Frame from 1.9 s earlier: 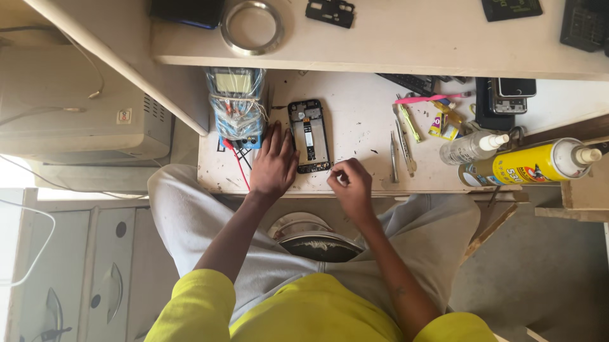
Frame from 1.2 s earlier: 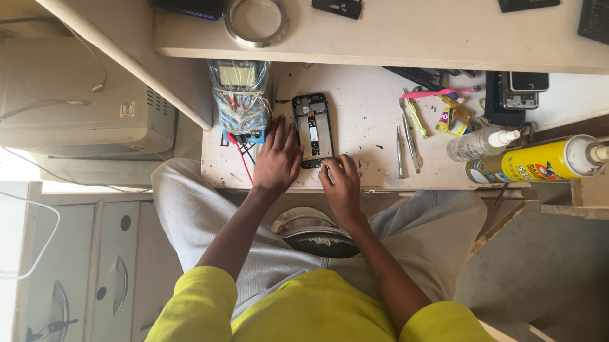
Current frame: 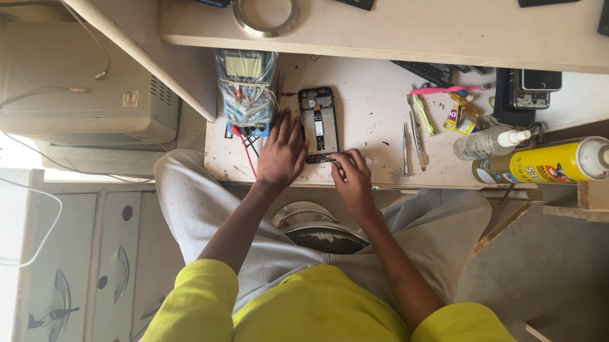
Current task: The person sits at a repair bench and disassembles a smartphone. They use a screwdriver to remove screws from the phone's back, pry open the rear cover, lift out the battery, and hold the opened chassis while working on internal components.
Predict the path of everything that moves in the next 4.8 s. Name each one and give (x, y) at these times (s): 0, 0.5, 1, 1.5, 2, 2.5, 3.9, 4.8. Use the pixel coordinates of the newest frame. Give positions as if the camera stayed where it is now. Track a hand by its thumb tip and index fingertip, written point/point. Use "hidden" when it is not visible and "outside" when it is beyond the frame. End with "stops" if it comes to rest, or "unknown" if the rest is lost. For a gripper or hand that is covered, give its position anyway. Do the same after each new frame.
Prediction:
silver metal tweezers: (405, 151) (405, 151) (408, 151) (401, 149) (391, 154) (387, 157) (343, 186) (339, 186)
left hand: (306, 144)/(296, 118) (306, 144)/(296, 119) (306, 144)/(296, 119) (307, 145)/(299, 119) (308, 145)/(298, 119) (307, 145)/(298, 120) (304, 156)/(296, 120) (305, 156)/(295, 119)
right hand: (332, 165)/(332, 155) (336, 176)/(326, 161) (395, 167)/(409, 162) (405, 162)/(405, 163) (395, 162)/(397, 165) (394, 167)/(394, 168) (347, 192)/(347, 193) (344, 193)/(344, 194)

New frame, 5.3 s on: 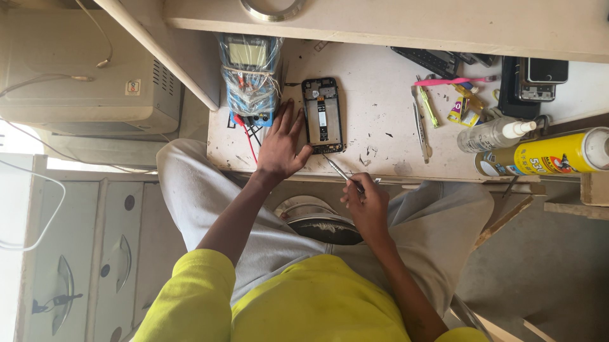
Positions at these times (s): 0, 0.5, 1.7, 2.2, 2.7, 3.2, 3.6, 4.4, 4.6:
left hand: (310, 146)/(299, 109) (310, 146)/(299, 109) (312, 146)/(300, 108) (311, 145)/(300, 108) (312, 146)/(301, 109) (318, 150)/(299, 108) (320, 157)/(299, 108) (320, 154)/(300, 108) (317, 152)/(299, 108)

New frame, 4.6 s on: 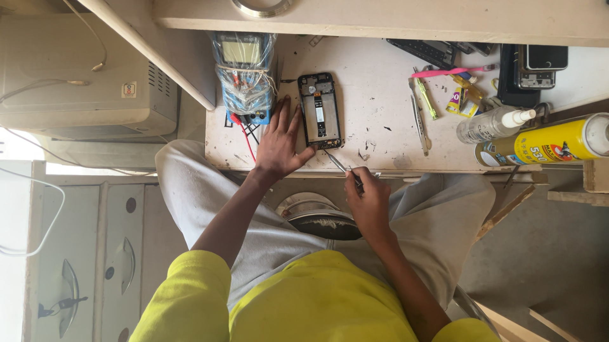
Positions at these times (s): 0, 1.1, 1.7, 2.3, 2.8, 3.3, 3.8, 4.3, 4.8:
right hand: (346, 173)/(348, 178) (353, 169)/(351, 177) (353, 172)/(352, 175) (353, 173)/(352, 173) (354, 173)/(354, 172) (351, 175)/(352, 173) (350, 175)/(351, 175) (349, 177)/(350, 177) (357, 186)/(356, 182)

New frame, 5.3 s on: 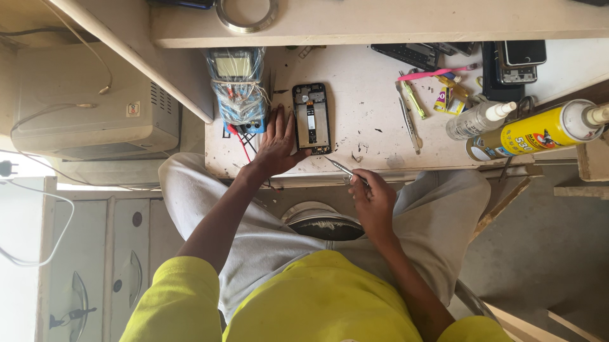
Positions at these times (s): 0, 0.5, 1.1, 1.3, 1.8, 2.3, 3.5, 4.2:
right hand: (353, 178)/(352, 172) (343, 174)/(343, 168) (338, 172)/(339, 167) stops

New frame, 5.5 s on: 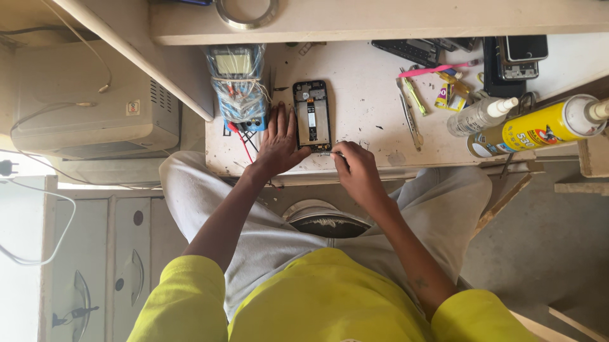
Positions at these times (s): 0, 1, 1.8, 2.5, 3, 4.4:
right hand: (331, 154)/(335, 152) (317, 146)/(317, 140) (315, 140)/(314, 139) (311, 141)/(307, 137) (304, 143)/(300, 135) (307, 148)/(302, 145)

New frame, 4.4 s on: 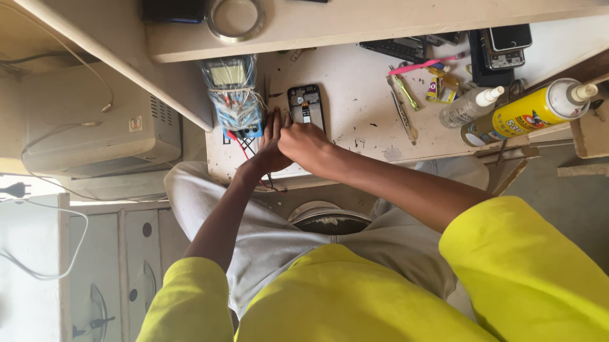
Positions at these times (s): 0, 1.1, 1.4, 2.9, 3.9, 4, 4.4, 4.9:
left hand: (305, 152)/(288, 108) (304, 153)/(290, 110) (305, 159)/(288, 111) (308, 157)/(289, 111) (308, 158)/(289, 111) (309, 158)/(290, 112) (316, 149)/(289, 111) (317, 156)/(286, 115)
right hand: (304, 148)/(299, 146) (296, 151)/(292, 150) (305, 144)/(290, 124) (311, 146)/(305, 143) (314, 151)/(320, 152) (311, 149)/(322, 150) (337, 163)/(337, 159) (338, 170)/(340, 165)

